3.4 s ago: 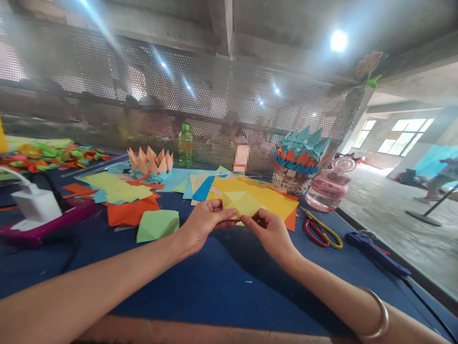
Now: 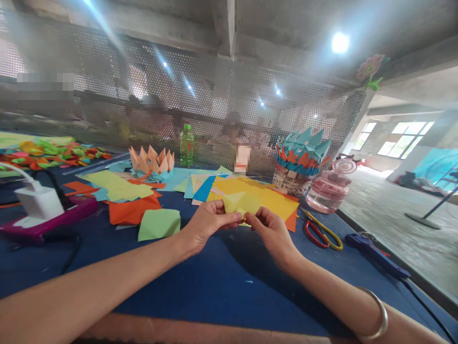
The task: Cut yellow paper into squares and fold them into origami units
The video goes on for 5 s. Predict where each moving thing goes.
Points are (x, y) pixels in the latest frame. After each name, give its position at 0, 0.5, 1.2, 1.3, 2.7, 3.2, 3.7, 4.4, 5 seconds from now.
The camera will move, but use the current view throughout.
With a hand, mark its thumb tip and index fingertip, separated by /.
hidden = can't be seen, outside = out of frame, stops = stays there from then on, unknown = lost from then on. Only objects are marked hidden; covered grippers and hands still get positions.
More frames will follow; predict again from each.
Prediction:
left hand: (247, 217)/(244, 209) (245, 218)/(242, 210) (242, 222)/(241, 214) (243, 222)/(241, 214) (235, 217)/(228, 205) (234, 211)/(225, 200) (239, 210)/(239, 209) (240, 213)/(237, 212) (244, 219)/(243, 224)
right hand: (246, 213)/(252, 224) (245, 214)/(247, 221) (241, 221)/(239, 221) (241, 220)/(239, 220) (244, 217)/(247, 229) (243, 217)/(246, 229) (242, 221)/(241, 215) (248, 220)/(244, 216) (246, 217)/(248, 218)

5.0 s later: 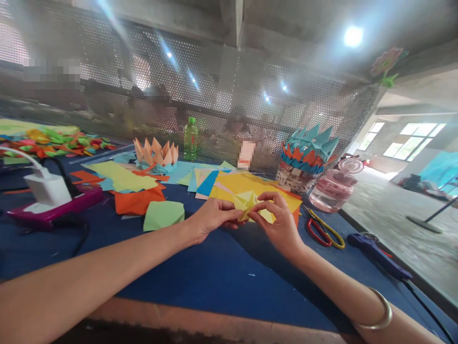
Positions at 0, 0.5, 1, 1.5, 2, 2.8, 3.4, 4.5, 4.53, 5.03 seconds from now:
right hand: (250, 212)/(252, 213) (249, 211)/(252, 214) (249, 211)/(253, 215) (248, 210)/(250, 211) (247, 213)/(247, 216) (246, 212)/(249, 222) (247, 213)/(248, 219) (251, 210)/(252, 222) stops

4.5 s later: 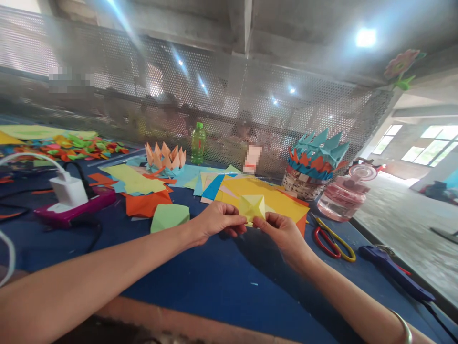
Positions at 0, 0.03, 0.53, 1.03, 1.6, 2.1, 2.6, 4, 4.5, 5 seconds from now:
pale yellow origami paper: (252, 208) (252, 208) (251, 210) (252, 210) (256, 214) (253, 212) (253, 215) (247, 237) stops
left hand: (251, 220)/(244, 228) (251, 220)/(244, 228) (251, 220)/(243, 227) (252, 221)/(241, 228) (250, 227)/(239, 229) (252, 225)/(236, 228) (249, 220)/(240, 227) (236, 253)/(248, 257) (236, 248)/(243, 253) (237, 248)/(246, 246)
right hand: (254, 217)/(255, 229) (254, 217)/(257, 229) (253, 219)/(258, 230) (249, 222)/(247, 224) (246, 227)/(244, 226) (250, 223)/(252, 230) (259, 225)/(254, 217) (254, 244)/(253, 250) stops

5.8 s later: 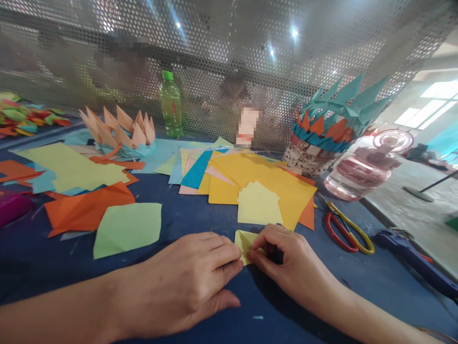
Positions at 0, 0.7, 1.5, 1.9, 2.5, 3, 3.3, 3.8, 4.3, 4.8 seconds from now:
pale yellow origami paper: (245, 246) (249, 246) (250, 248) (249, 249) (246, 278) (238, 260) (237, 265) (236, 262) (240, 265) (237, 261)
left hand: (242, 298)/(250, 272) (245, 297)/(252, 273) (241, 300)/(245, 282) (239, 293)/(238, 279) (230, 269)/(251, 270) (228, 271)/(234, 271) (230, 274)/(241, 270) (235, 288)/(244, 287) (233, 280)/(236, 285) (229, 259)/(221, 274)
right hand: (256, 251)/(258, 258) (257, 250)/(258, 233) (268, 244)/(260, 235) (262, 236)/(262, 239) (252, 248)/(253, 244) (244, 285)/(248, 275) (256, 274)/(256, 284) (255, 272)/(255, 281) (251, 270)/(256, 278) (250, 265)/(255, 273)

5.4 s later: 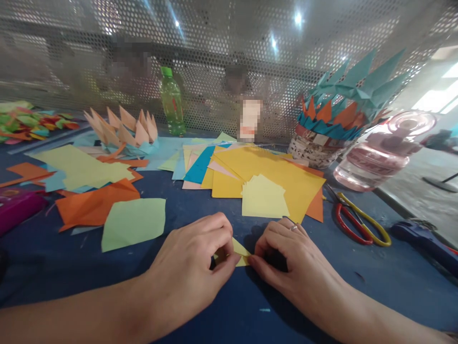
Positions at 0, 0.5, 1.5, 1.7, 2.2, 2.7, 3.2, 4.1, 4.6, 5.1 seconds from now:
pale yellow origami paper: (240, 253) (241, 254) (246, 259) (245, 261) (243, 256) (239, 253) (245, 255) (236, 255) (231, 266) (238, 263)
left hand: (229, 248)/(223, 263) (230, 247)/(225, 261) (229, 265)/(241, 263) (229, 268)/(240, 267) (224, 275)/(236, 273) (227, 290)/(242, 277) (231, 286)/(251, 275) (212, 261)/(229, 275) (233, 237)/(245, 240) (230, 249)/(251, 257)
right hand: (255, 255)/(263, 263) (256, 255)/(262, 264) (263, 259)/(251, 260) (262, 268)/(255, 268) (264, 270)/(259, 277) (265, 270)/(259, 277) (265, 273)/(260, 281) (273, 276)/(263, 285) (273, 272)/(260, 279) (277, 263)/(258, 258)

